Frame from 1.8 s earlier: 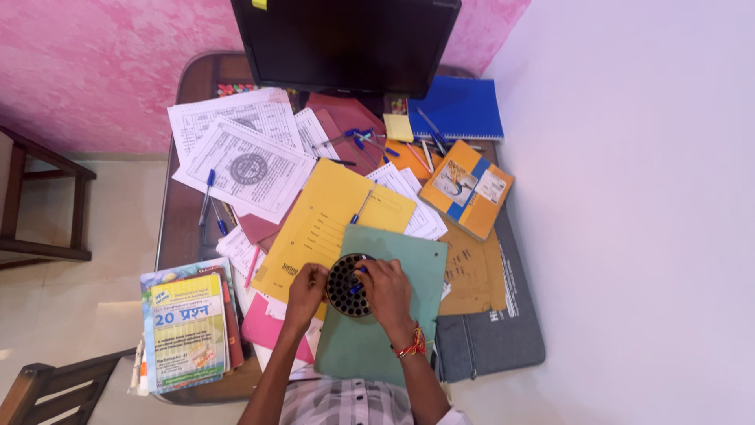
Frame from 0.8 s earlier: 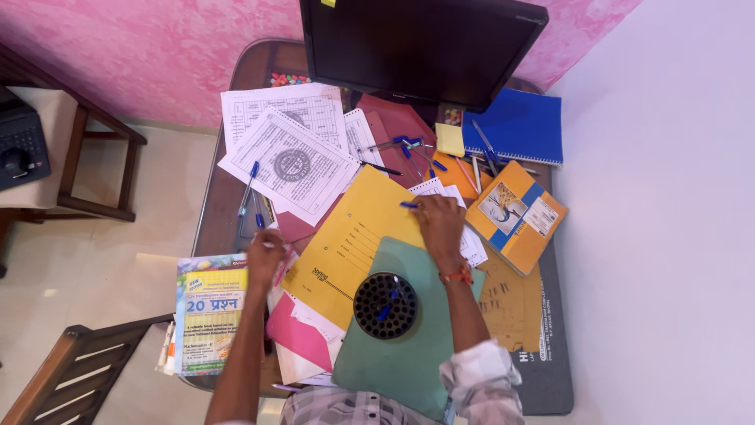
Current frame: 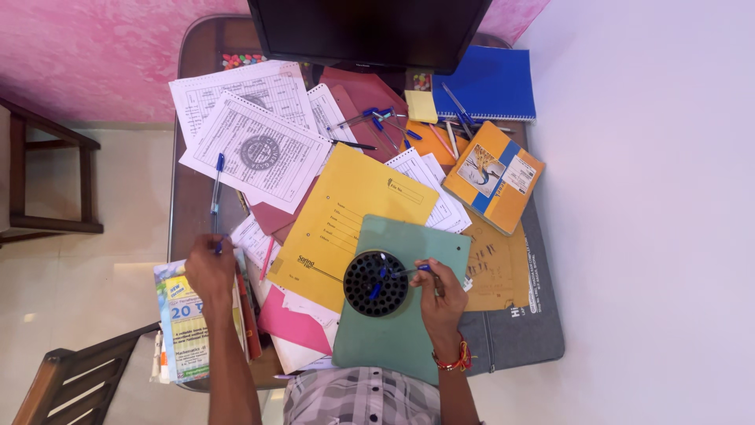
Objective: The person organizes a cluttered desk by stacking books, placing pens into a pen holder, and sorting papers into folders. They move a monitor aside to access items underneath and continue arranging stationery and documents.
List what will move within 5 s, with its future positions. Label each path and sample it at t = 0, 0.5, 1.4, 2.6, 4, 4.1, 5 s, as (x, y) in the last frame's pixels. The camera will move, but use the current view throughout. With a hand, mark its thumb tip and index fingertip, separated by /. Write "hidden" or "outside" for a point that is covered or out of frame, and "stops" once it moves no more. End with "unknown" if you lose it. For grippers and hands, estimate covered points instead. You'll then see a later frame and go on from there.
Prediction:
clear pen with blue cap: (408, 270) (403, 279) (406, 296) (399, 284) (397, 283) (396, 285) hidden
clear pen with blue cap: (217, 236) (314, 278) (359, 279) (383, 284) (381, 274) (382, 275) hidden
left hand: (225, 239)/(218, 238) (302, 281)/(300, 270) (363, 280)/(355, 261) (380, 298)/(379, 288) (382, 294)/(382, 283) (381, 295)/(382, 284) (333, 177)/(337, 170)
right hand: (425, 272)/(428, 260) (407, 281)/(412, 268) (410, 292)/(414, 287) (409, 295)/(402, 277) (410, 288)/(402, 272) (411, 285)/(401, 273) (425, 163)/(424, 147)

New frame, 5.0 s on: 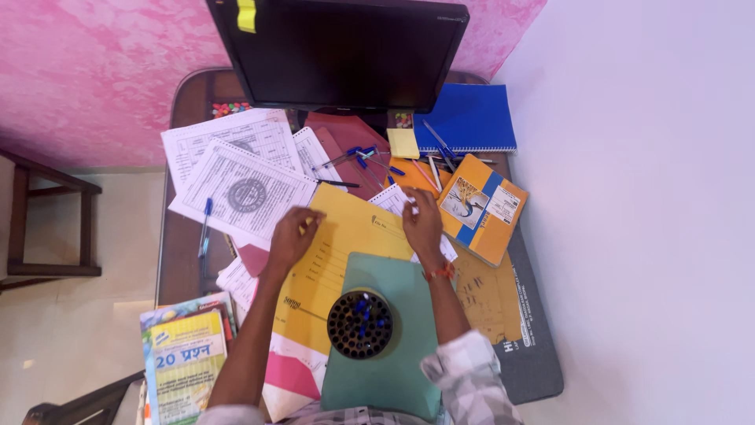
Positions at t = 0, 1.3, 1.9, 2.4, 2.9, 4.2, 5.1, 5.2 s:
black pen: (339, 183) (326, 202) (327, 296) (339, 323) (346, 327) (348, 329) (330, 348) (321, 351)
clear pen with blue cap: (386, 166) (424, 251) (403, 315) (398, 330) (381, 330) (373, 325) (354, 323) hidden
left hand: (317, 221)/(321, 215) (320, 211)/(319, 202) (324, 300)/(323, 291) (331, 328)/(332, 314) (347, 336)/(345, 325) (343, 344)/(346, 327) (328, 356)/(328, 344) (325, 349)/(321, 340)
right hand: (407, 205)/(406, 190) (452, 262)/(446, 255) (426, 322)/(421, 311) (410, 333)/(411, 326) (385, 334)/(389, 329) (375, 341)/(374, 326) (345, 355)/(352, 332) (346, 354)/(353, 332)

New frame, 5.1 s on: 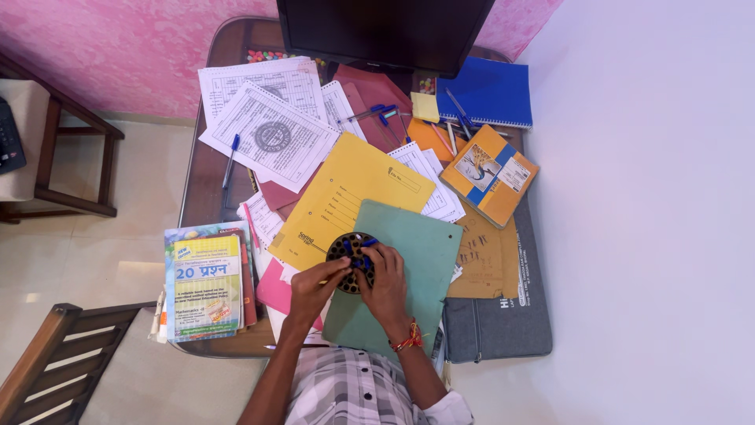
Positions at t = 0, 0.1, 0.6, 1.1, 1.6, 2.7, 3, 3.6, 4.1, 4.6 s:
black pen: (343, 267) (335, 267) (341, 254) (361, 256) hidden hidden hidden hidden hidden hidden
pink pen: (251, 226) (251, 226) (251, 226) (251, 226) (253, 226) (327, 249) (339, 259) hidden hidden hidden
clear pen with blue cap: (230, 161) (230, 161) (230, 161) (230, 161) (230, 161) (230, 161) (230, 161) (230, 161) (239, 161) (191, 183)
left hand: (341, 270)/(343, 259) (340, 262)/(337, 254) (315, 247)/(310, 246) (292, 251)/(299, 255) (261, 252)/(257, 248) (322, 251)/(322, 248) (330, 267)/(332, 255) (234, 210)/(226, 195) (216, 175)/(215, 174) (185, 204)/(188, 205)
right hand: (358, 271)/(367, 248) (358, 270)/(367, 249) (357, 272)/(366, 247) (381, 256)/(379, 249) (354, 259)/(341, 246) (378, 263)/(370, 257) (374, 271)/(365, 264) (299, 274)/(288, 272) (243, 192)/(244, 188) (236, 183)/(249, 188)

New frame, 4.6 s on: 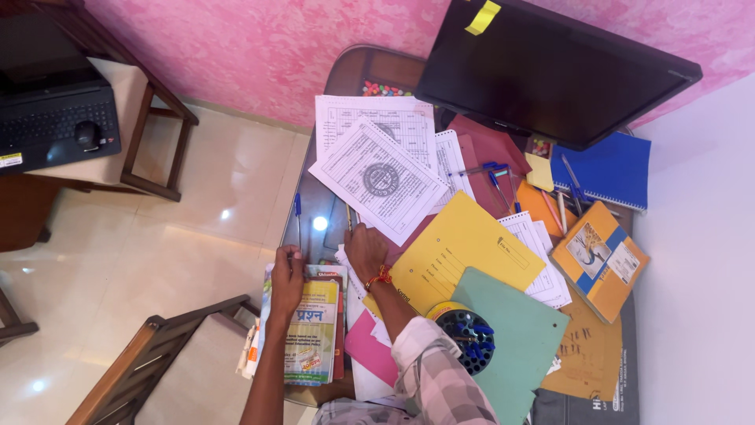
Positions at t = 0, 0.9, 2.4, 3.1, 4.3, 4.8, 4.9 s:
clear pen with blue cap: (298, 222) (406, 261) hidden hidden hidden hidden hidden
yellow and black pencil: (349, 220) (426, 318) (499, 419) (466, 389) (475, 370) hidden hidden
left hand: (299, 253)/(299, 252) (393, 306)/(396, 286) (448, 381)/(451, 369) (442, 375)/(444, 365) (484, 398)/(483, 386) (490, 386)/(491, 372) (481, 389)/(486, 372)
right hand: (346, 232)/(356, 239) (451, 371)/(450, 351) (514, 406)/(518, 394) (482, 408)/(491, 382) (500, 395)/(506, 378) (489, 404)/(507, 378) (477, 403)/(521, 370)

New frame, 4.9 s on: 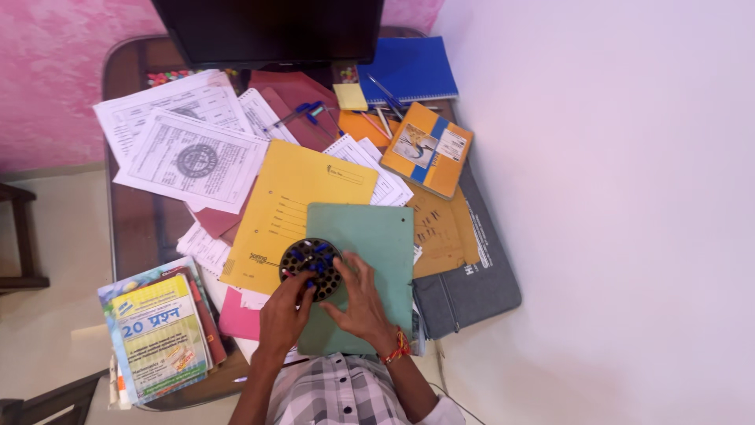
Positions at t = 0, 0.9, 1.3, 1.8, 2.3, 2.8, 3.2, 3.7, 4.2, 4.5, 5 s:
round pen holder with black perforated top: (311, 268) (446, 237) (500, 235) (480, 235) stops
green folder: (359, 279) (359, 279) (368, 277) (342, 262) (330, 269) (412, 242) (425, 248) (412, 243) (339, 232) (314, 227) (295, 208)
yellow spring file folder: (298, 218) (298, 218) (298, 218) (298, 218) (298, 218) (298, 218) (300, 214) (270, 232) (231, 227) (227, 217) (194, 205)
stack of printed sheets: hidden hidden hidden hidden hidden hidden hidden (290, 250) (290, 250) (267, 289) (270, 297)
left hand: (314, 291)/(313, 276) (352, 298)/(339, 261) (344, 294)/(312, 273) (306, 286)/(300, 274) (293, 300)/(286, 271) (314, 310)/(308, 258) (289, 284)/(289, 273) (201, 280)/(213, 262) (196, 280)/(182, 275) (234, 274)/(228, 267) (244, 262)/(236, 251)
right hand: (322, 306)/(336, 259) (414, 256)/(470, 238) (478, 260)/(523, 251) (410, 279)/(419, 272) (374, 287)/(378, 259) (446, 265)/(453, 250) (468, 262)/(477, 249) (454, 259)/(461, 248) (372, 251)/(381, 232) (340, 271)/(352, 237) (285, 276)/(307, 230)

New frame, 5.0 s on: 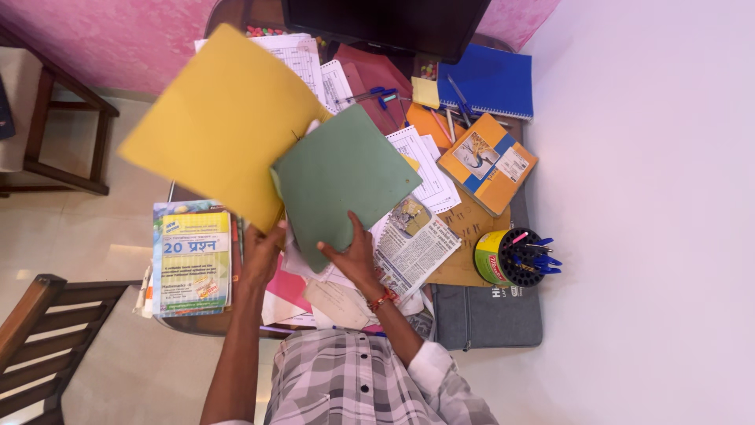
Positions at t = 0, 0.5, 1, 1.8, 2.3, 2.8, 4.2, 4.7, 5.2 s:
green folder: (344, 184) (332, 185) (256, 111) (360, 223) (370, 218) (382, 231) (388, 385) (399, 378) (401, 234)
yellow spring file folder: (260, 153) (259, 153) (104, 107) (314, 226) stops
stack of printed sheets: (309, 257) (309, 258) (274, 233) (387, 278) (387, 278) (338, 249) (365, 333) (373, 320) (374, 246)
folded newspaper: (409, 248) (409, 248) (385, 252) (430, 247) (430, 247) hidden hidden hidden hidden
left hand: (284, 221)/(280, 209) (277, 217)/(269, 210) (206, 186)/(178, 166) (342, 315)/(338, 313) (311, 238)/(285, 218) (330, 288)/(319, 263) (344, 278)/(335, 236) (347, 290)/(340, 253) (364, 252)/(359, 240)
right hand: (317, 245)/(349, 208) (338, 250)/(334, 227) (390, 249)/(400, 233) (420, 265)/(432, 245) (412, 261)/(428, 247) (412, 252)/(437, 235) (437, 306)/(436, 294) (418, 305)/(418, 280) (432, 250)/(440, 250)

